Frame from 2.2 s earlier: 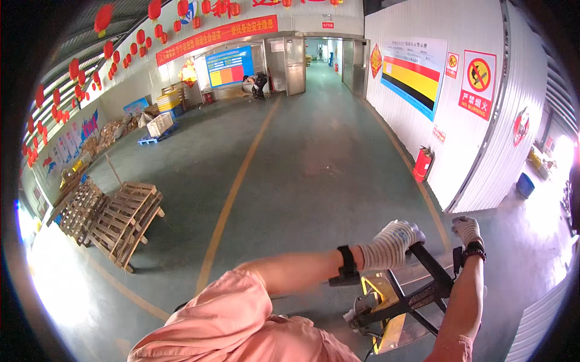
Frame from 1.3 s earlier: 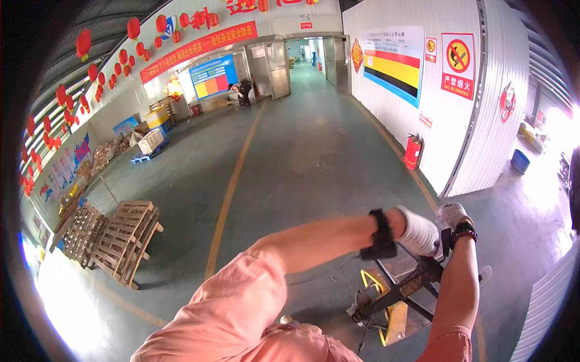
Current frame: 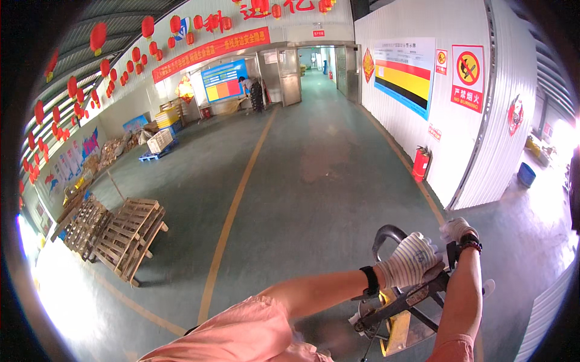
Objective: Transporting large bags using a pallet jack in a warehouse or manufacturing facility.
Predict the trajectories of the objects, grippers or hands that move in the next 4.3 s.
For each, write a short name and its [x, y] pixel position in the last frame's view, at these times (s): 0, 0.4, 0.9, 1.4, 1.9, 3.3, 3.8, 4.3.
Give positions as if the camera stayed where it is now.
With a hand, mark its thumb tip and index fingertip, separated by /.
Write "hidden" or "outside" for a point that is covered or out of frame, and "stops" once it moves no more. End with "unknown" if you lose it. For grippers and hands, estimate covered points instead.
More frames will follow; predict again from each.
yellow pallet jack with black handle: [402, 303] [404, 303] [402, 304] [403, 303] [402, 305] [413, 272] [447, 254] [471, 237]
left hand: [439, 271]/[433, 264] [436, 271]/[431, 263] [438, 272]/[432, 265] [437, 272]/[431, 264] [428, 280]/[432, 266] [444, 245]/[443, 244] [469, 221]/[468, 218] [485, 206]/[485, 199]
right hand: [444, 229]/[445, 236] [443, 231]/[445, 236] [445, 233]/[446, 237] [444, 233]/[447, 239] [445, 228]/[446, 232] [485, 290]/[492, 278] [502, 260]/[507, 253] [509, 239]/[514, 232]

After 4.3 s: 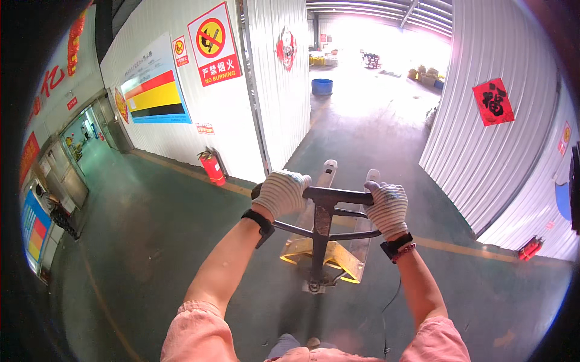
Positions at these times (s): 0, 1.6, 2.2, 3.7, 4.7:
yellow pallet jack with black handle: [322, 243] [328, 182] [329, 171] [326, 170] [322, 158]
left hand: [308, 196]/[302, 187] [330, 134]/[327, 131] [324, 123]/[323, 118] [325, 126]/[325, 117] [314, 121]/[320, 108]
right hand: [370, 199]/[370, 188] [367, 138]/[367, 132] [366, 132]/[364, 123] [363, 133]/[363, 123] [369, 133]/[367, 124]

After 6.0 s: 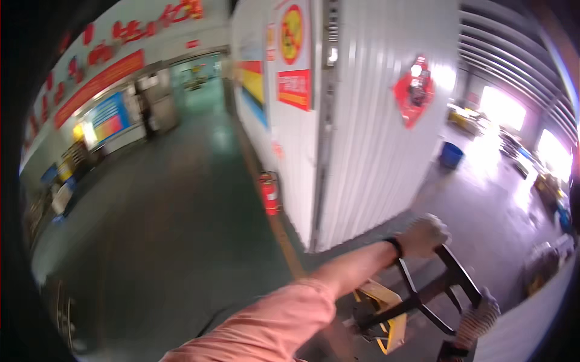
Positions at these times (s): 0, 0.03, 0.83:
yellow pallet jack with black handle: [399, 310] [401, 304] [451, 246]
left hand: [437, 245]/[441, 239] [439, 242]/[442, 236] [467, 212]/[472, 207]
right hand: [476, 297]/[482, 283] [479, 293]/[485, 280] [496, 256]/[501, 241]

